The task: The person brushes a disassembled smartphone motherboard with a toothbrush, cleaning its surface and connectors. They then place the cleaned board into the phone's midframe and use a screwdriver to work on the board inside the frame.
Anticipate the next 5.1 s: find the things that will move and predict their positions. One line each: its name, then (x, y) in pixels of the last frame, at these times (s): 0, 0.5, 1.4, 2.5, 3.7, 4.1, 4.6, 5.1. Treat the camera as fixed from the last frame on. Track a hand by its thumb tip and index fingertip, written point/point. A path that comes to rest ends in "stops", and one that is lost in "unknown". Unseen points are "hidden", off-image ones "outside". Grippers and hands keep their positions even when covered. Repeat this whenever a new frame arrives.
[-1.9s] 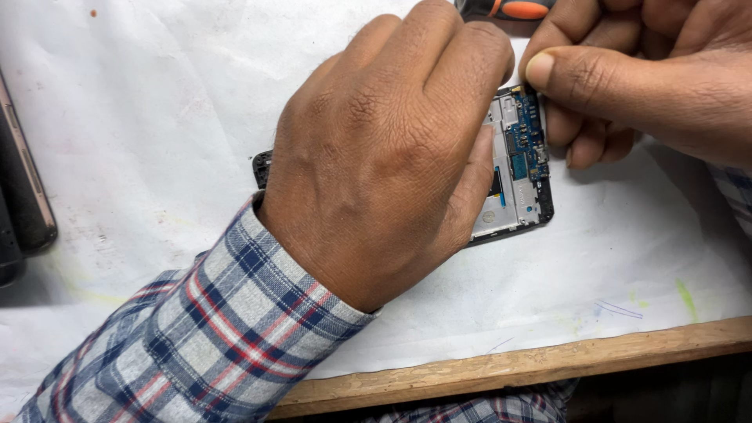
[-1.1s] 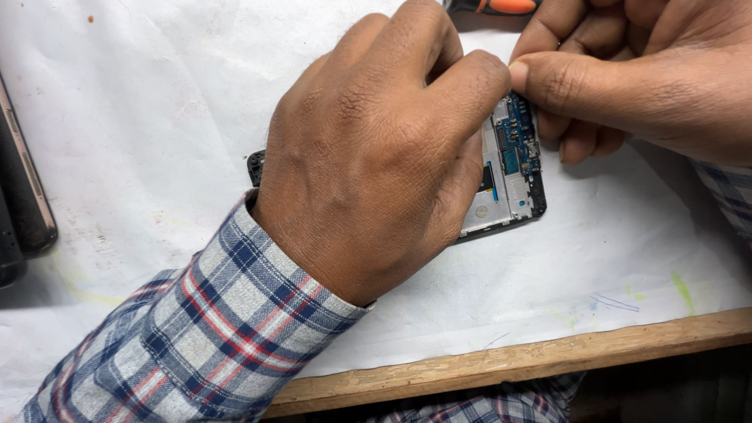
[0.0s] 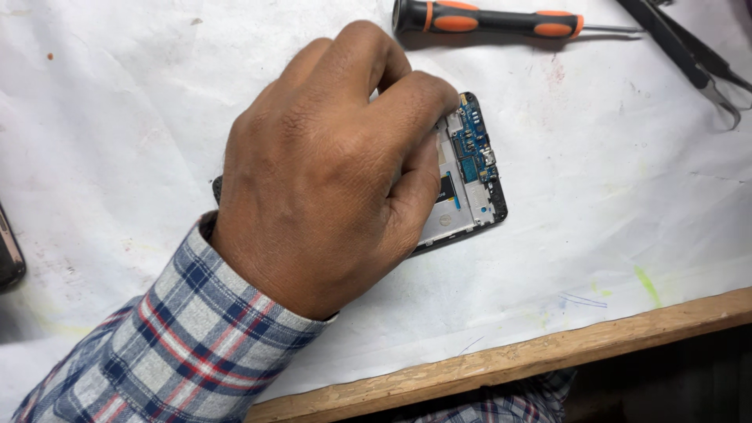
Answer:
orange and black screwdriver: (508, 22) (508, 22) hidden (569, 27) (577, 24) (547, 44) (533, 42) (533, 52)
left hand: (428, 128)/(434, 103) (427, 133)/(432, 110) (434, 129)/(442, 98) (435, 135)/(441, 112) (434, 131)/(442, 111) (432, 130)/(437, 111) (434, 145)/(435, 121) (436, 155)/(438, 137)
right hand: (554, 53)/(561, 44) (561, 54)/(571, 29) outside/(597, 25) (581, 28)/(547, 62) (544, 24)/(515, 64) (533, 16)/(515, 60) (564, 20)/(541, 68) (563, 22)/(535, 61)

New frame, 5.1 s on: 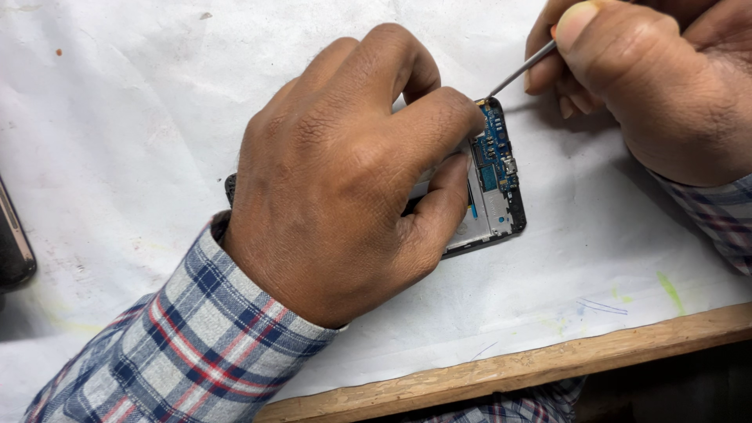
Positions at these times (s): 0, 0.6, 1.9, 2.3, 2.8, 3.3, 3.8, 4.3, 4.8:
orange and black screwdriver: (550, 46) (548, 41) (646, 50) (548, 50) (529, 60) (536, 53) (551, 41) (553, 36) (552, 34)
left hand: (448, 153)/(451, 134) (463, 131)/(453, 106) (460, 98)/(453, 96) (440, 115)/(463, 117) (436, 118)/(457, 120) (433, 115)/(447, 126) (441, 117)/(453, 125) stops
right hand: (583, 14)/(552, 55) (577, 14)/(543, 55) (605, 18)/(576, 71) (609, 22)/(569, 82) (613, 13)/(562, 84) outside/(562, 76) outside/(564, 72) outside/(572, 50) outside/(559, 52)

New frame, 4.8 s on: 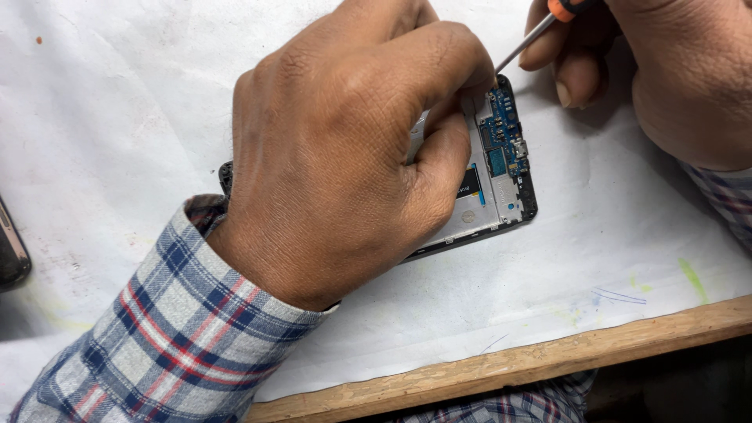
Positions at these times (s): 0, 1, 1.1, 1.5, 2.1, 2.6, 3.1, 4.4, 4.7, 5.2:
orange and black screwdriver: (562, 9) (614, 7) (615, 7) (612, 10) (608, 8) (566, 20) (534, 29) stops
left hand: (446, 105)/(462, 106) (448, 88)/(445, 82) (450, 86)/(448, 80) (450, 89)/(435, 98) (452, 87)/(441, 94) (438, 111)/(439, 121) (440, 109)/(446, 117) (433, 109)/(443, 113) stops
right hand: outside/(569, 30) (520, 60)/(517, 66) (518, 64)/(517, 68) (519, 72)/(521, 73) (516, 73)/(524, 77) (552, 26)/(548, 49) outside/(580, 36) outside/(558, 45) outside/(560, 39) outside/(560, 37)

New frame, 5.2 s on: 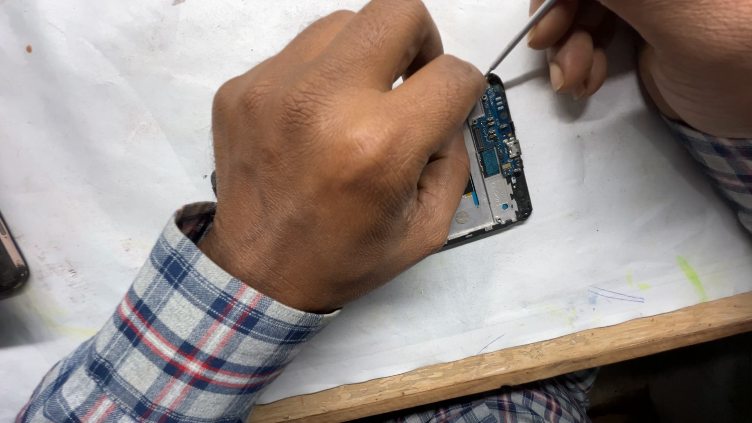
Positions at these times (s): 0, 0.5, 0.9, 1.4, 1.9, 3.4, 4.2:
orange and black screwdriver: (533, 20) (538, 21) (535, 20) (535, 20) (553, 7) (540, 5) outside
left hand: (427, 108)/(437, 113) (431, 106)/(441, 110) (430, 104)/(440, 107) (430, 109)/(440, 113) (433, 107)/(441, 113) (428, 90)/(433, 89) (432, 100)/(433, 92)
right hand: outside/(559, 31) outside/(561, 18) outside/(558, 25) outside/(557, 28) outside/(567, 15) outside/(543, 27) outside/(533, 22)

